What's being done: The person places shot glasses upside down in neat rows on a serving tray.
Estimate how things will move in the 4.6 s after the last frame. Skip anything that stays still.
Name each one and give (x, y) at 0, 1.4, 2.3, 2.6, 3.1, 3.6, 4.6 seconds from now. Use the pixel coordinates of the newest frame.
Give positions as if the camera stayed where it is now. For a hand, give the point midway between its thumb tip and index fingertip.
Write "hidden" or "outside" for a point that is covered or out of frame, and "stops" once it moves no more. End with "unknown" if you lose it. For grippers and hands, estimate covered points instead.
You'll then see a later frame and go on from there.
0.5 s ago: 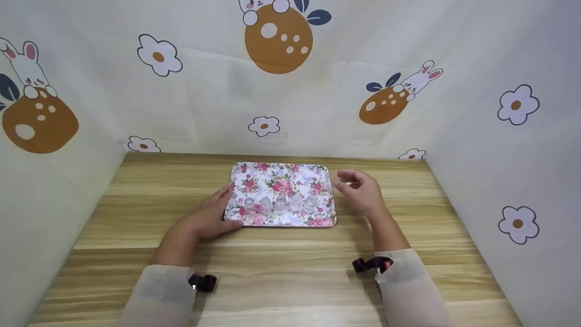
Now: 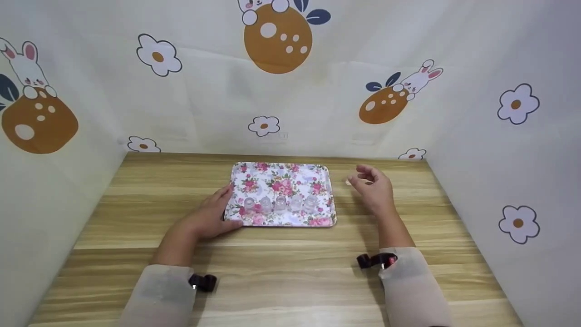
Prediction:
clear shot glass: (350, 182) (351, 180) (343, 181) (343, 181) (337, 181) (333, 187) (325, 201)
right hand: (350, 175) (346, 181) (337, 183) (337, 183) (333, 185) (327, 188) (318, 203)

